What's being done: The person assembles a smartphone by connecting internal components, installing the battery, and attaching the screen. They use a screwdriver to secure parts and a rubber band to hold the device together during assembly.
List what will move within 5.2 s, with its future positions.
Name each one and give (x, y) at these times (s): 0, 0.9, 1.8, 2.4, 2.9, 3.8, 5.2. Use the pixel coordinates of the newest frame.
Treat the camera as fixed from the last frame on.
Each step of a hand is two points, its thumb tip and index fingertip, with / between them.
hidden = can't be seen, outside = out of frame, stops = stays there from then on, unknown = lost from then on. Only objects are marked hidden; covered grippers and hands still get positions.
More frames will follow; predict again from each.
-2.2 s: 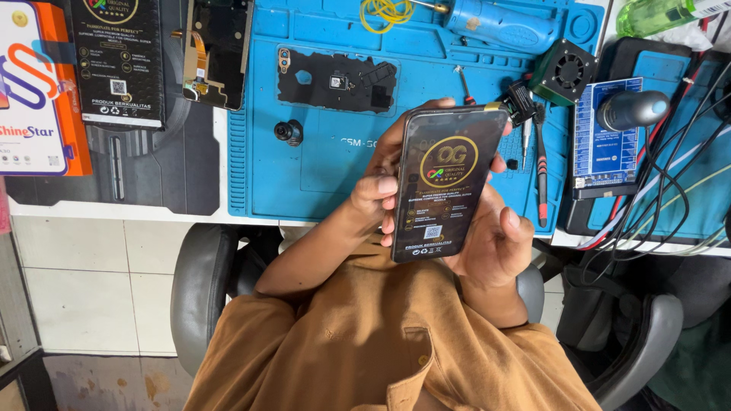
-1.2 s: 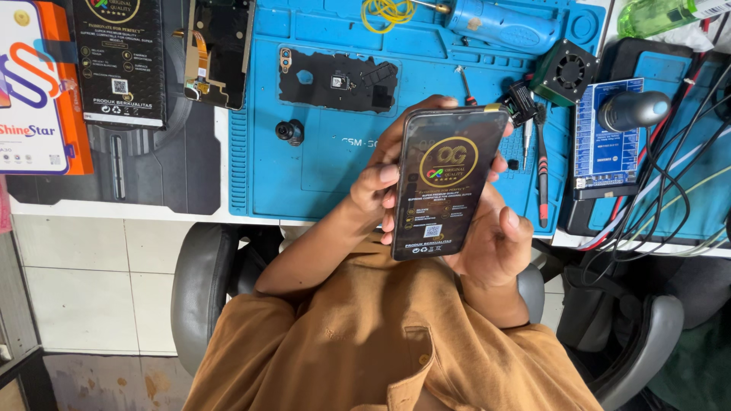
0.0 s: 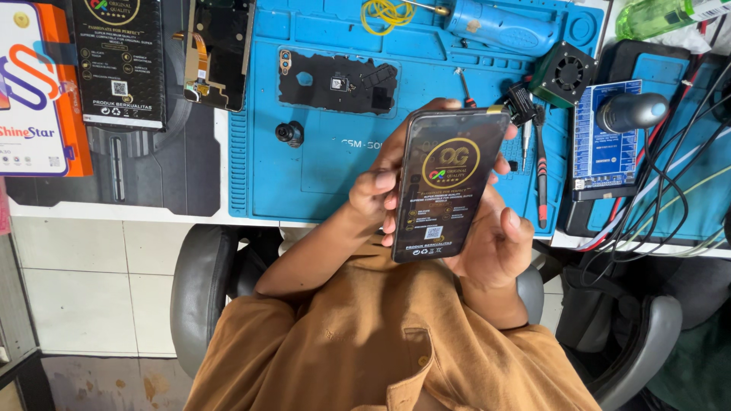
black smartphone with open back: (447, 185) (455, 185) (453, 171) (464, 162) (461, 160) (350, 210) (433, 135)
left hand: (392, 176)/(453, 112) (397, 179)/(459, 96) (430, 169)/(444, 91) (411, 158)/(422, 114) (420, 165)/(418, 120) (307, 202)/(360, 154) (441, 171)/(449, 78)
right hand: (517, 213)/(433, 168) (537, 186)/(430, 175) (499, 158)/(425, 157) (529, 165)/(435, 150) (524, 157)/(478, 129) (422, 47)/(420, 27) (557, 47)/(563, 36)

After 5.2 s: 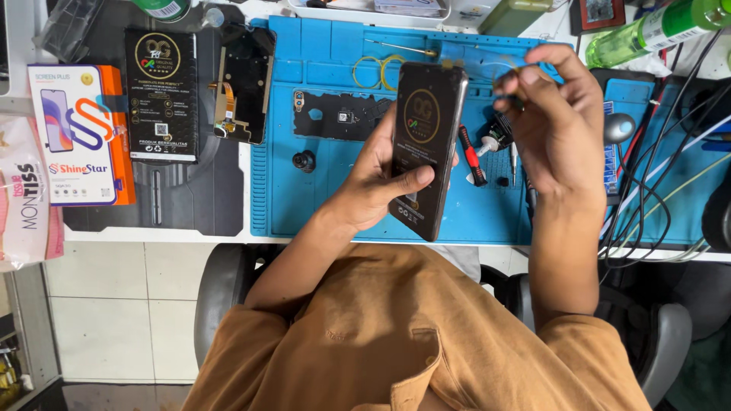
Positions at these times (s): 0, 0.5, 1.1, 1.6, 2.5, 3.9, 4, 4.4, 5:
black smartphone with open back: (426, 148) (432, 156) (445, 165) (449, 171) (429, 142) (361, 177) (369, 186) (388, 177) (395, 156)
yellow rubber band: (503, 82) (541, 111) (506, 136) (492, 146) (448, 145) (376, 171) (381, 180) (370, 170) (377, 149)
yellow rubber band: hidden hidden hidden hidden hidden hidden hidden (384, 75) (487, 137)
left hand: (434, 176)/(437, 102) (448, 178)/(453, 130) (456, 171)/(454, 126) (460, 181)/(452, 145) (441, 147)/(428, 118) (331, 156)/(389, 138) (348, 162)/(392, 144) (385, 171)/(379, 143) (400, 162)/(363, 107)
right hand: (523, 73)/(527, 64) (560, 121)/(593, 66) (469, 165)/(604, 66) (462, 167)/(560, 79) (426, 206)/(474, 117) (379, 89)/(382, 82) (378, 83)/(382, 80) (394, 74)/(392, 72) (475, 138)/(493, 126)

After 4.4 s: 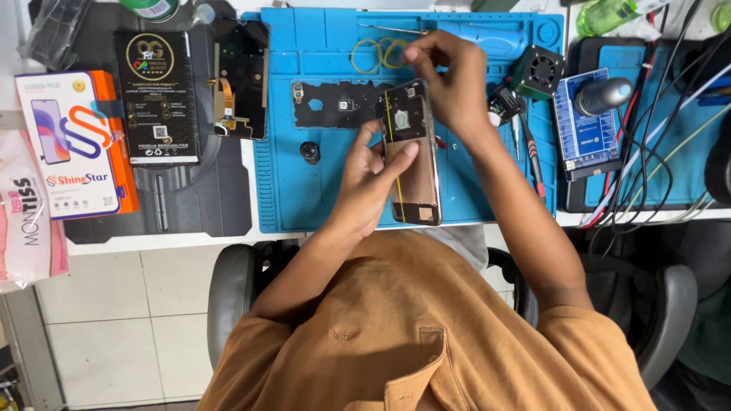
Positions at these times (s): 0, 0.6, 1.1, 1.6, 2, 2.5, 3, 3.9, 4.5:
black smartphone with open back: (411, 153) (423, 129) (457, 150) (458, 140) (429, 113) (421, 114) (401, 116) (383, 121) (379, 130)
yellow rubber band: (393, 148) (405, 123) (439, 147) (440, 137) (412, 111) (410, 113) (391, 120) (365, 133) (364, 136)
yellow rubber band: (400, 53) (504, 107) (519, 96) (477, 106) (438, 117) (433, 117) (422, 111) (394, 115) (396, 121)
left hand: (410, 147)/(399, 121) (428, 135)/(389, 82) (464, 154)/(437, 79) (462, 146)/(436, 73) (441, 115)/(374, 52) (438, 115)/(369, 46) (409, 99)/(368, 56) (321, 115)/(364, 72) (334, 99)/(415, 87)
right hand: (409, 51)/(407, 49) (492, 109)/(509, 95) (513, 103)/(538, 46) (463, 132)/(503, 39) (440, 180)/(455, 100) (457, 159)/(480, 111) (440, 186)/(454, 148) (451, 103)/(442, 88) (393, 58)/(392, 49)

